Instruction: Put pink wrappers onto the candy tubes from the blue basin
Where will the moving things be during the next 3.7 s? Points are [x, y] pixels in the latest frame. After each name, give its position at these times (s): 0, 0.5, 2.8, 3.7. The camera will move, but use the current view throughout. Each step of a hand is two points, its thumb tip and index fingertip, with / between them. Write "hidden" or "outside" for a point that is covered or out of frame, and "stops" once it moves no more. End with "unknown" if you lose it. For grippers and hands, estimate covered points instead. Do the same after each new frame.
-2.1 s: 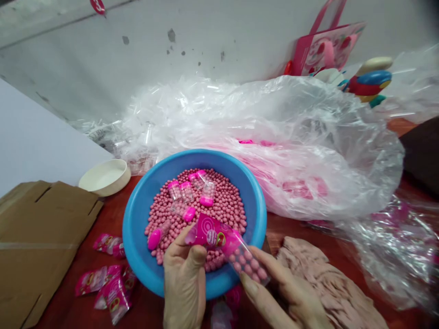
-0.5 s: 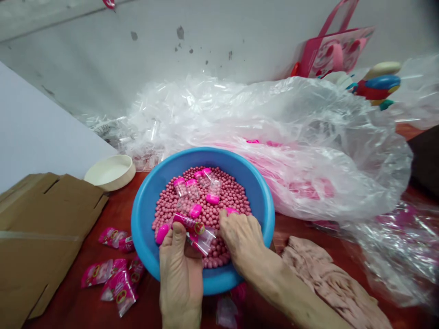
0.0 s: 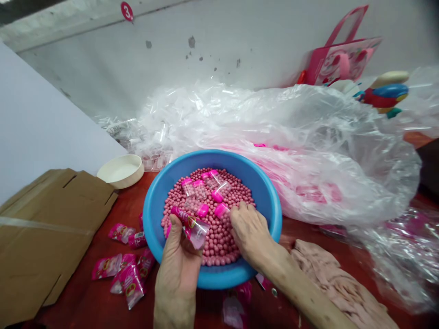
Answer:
clear candy tube with pink cap: [225, 212] [234, 239] [240, 243] [242, 243]
pink printed wrapper sleeve: [190, 226] [189, 222] [222, 211] [230, 217]
left hand: [178, 214]/[181, 210] [174, 210]/[179, 203] [228, 224]/[215, 222] [226, 232]/[217, 232]
right hand: [234, 223]/[227, 212] [246, 247]/[240, 242] [240, 253]/[243, 233] [245, 248]/[245, 222]

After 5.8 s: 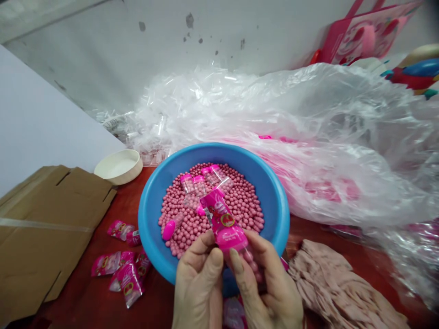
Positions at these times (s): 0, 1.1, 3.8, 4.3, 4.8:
clear candy tube with pink cap: [241, 253] [233, 273] [255, 280] [248, 284] [238, 275]
pink printed wrapper sleeve: [222, 220] [218, 238] [216, 260] [212, 266] [209, 258]
left hand: [223, 244]/[221, 232] [198, 234]/[192, 210] [229, 275]/[228, 268] [223, 283]/[228, 282] [218, 275]/[220, 265]
right hand: [236, 255]/[237, 232] [230, 279]/[230, 240] [269, 287]/[246, 283] [251, 286]/[241, 279] [235, 283]/[226, 240]

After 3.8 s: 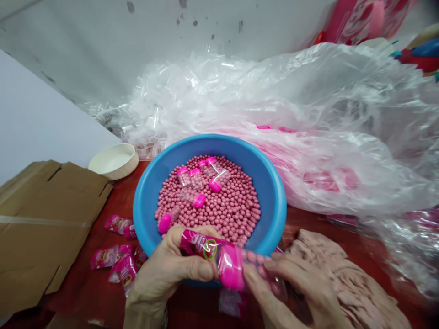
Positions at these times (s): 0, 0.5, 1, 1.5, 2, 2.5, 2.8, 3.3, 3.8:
clear candy tube with pink cap: [248, 271] [242, 274] [231, 266] [231, 256] [231, 262] [242, 270] [232, 265] [233, 256] [240, 255]
pink printed wrapper sleeve: [209, 252] [205, 258] [202, 250] [204, 234] [202, 231] [217, 233] [204, 229] [213, 220] [220, 225]
left hand: [221, 267]/[221, 259] [214, 275]/[220, 273] [210, 267]/[213, 257] [207, 244]/[200, 222] [217, 244]/[207, 229] [225, 256]/[213, 242] [223, 247]/[214, 234] [223, 243]/[217, 236] [220, 247]/[207, 234]
right hand: [263, 277]/[240, 274] [245, 276]/[234, 270] [228, 273]/[219, 232] [226, 265]/[226, 228] [222, 271]/[230, 231] [225, 278]/[233, 238] [224, 275]/[234, 225] [221, 267]/[228, 220] [231, 266]/[230, 226]

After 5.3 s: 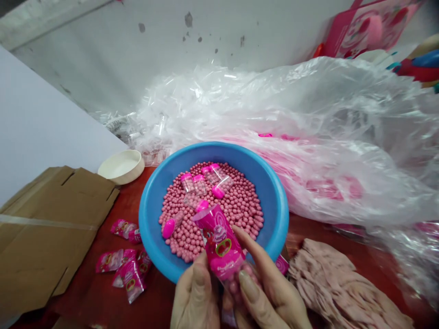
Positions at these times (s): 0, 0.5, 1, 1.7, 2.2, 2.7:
clear candy tube with pink cap: hidden hidden [231, 262] [247, 275] [257, 277] [237, 268]
pink printed wrapper sleeve: hidden hidden [223, 230] [266, 233] [275, 240] [256, 235]

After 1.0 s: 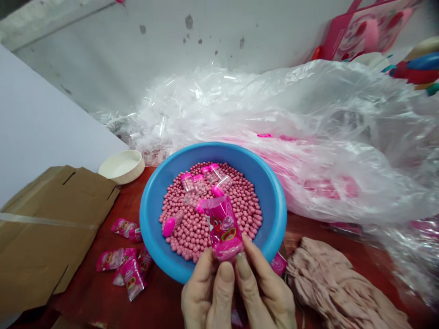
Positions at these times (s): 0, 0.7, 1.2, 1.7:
clear candy tube with pink cap: [230, 258] [245, 270] [255, 271] [236, 263]
pink printed wrapper sleeve: [223, 228] [264, 230] [272, 236] [255, 232]
right hand: [236, 258]/[236, 233] [250, 249]/[247, 245] [262, 262]/[247, 240] [232, 259]/[234, 243]

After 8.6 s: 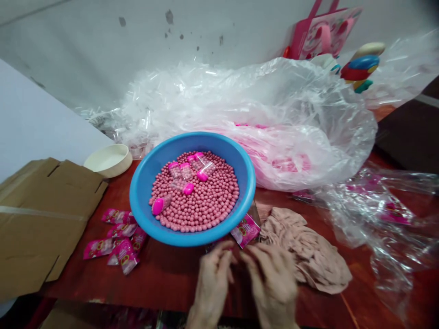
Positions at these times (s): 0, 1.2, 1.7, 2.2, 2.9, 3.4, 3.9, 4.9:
clear candy tube with pink cap: [162, 204] [162, 204] [162, 204] [179, 192] [207, 208] [220, 217] [223, 219] [232, 216]
pink printed wrapper sleeve: hidden [206, 290] [132, 238] [136, 207] [181, 197] [195, 199] [200, 199] [212, 193]
left hand: [231, 247]/[237, 243] [208, 293]/[201, 299] [119, 222]/[126, 226] [127, 201]/[127, 197] [170, 184]/[172, 187] [186, 181]/[187, 182] [195, 182]/[193, 183] [220, 198]/[207, 187]
right hand: [248, 254]/[245, 247] [217, 311]/[210, 287] [164, 202]/[163, 196] [168, 194]/[171, 198] [198, 212]/[197, 219] [208, 213]/[206, 222] [211, 216]/[219, 232] [221, 216]/[223, 203]

